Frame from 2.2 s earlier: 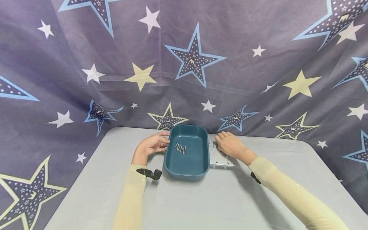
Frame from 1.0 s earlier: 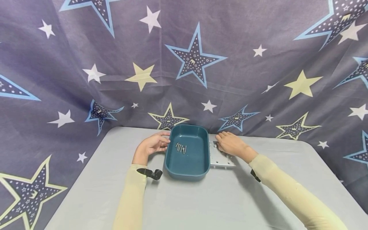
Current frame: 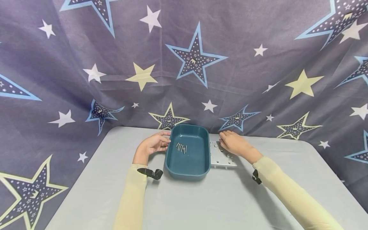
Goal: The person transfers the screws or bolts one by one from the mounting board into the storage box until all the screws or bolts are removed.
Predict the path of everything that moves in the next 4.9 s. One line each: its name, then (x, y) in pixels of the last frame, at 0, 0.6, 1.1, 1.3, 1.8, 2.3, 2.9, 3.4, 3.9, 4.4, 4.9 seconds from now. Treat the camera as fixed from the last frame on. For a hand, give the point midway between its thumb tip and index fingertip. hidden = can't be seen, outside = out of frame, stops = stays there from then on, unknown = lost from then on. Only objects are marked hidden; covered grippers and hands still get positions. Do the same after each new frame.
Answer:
small metal screw: (220, 141) (219, 141) (216, 137) (212, 135) (205, 132) (200, 132) (190, 133) (188, 138) (187, 142) (188, 146) (188, 147)
right hand: (216, 139) (216, 137) (213, 134) (210, 133) (203, 129) (197, 129) (185, 131) (182, 135) (182, 137) (184, 141) (184, 144)

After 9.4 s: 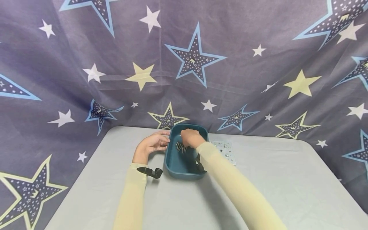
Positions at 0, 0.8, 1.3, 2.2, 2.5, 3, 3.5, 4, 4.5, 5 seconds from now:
right hand: (182, 142) (192, 133) (204, 136) (205, 140) stops

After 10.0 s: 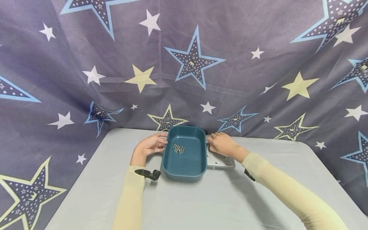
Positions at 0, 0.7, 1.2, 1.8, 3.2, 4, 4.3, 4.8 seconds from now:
small metal screw: hidden hidden (214, 142) (216, 139) (197, 131) (189, 136) (187, 139) (186, 144)
right hand: (206, 143) (205, 142) (212, 141) (215, 138) (196, 130) (188, 134) (185, 136) (183, 140)

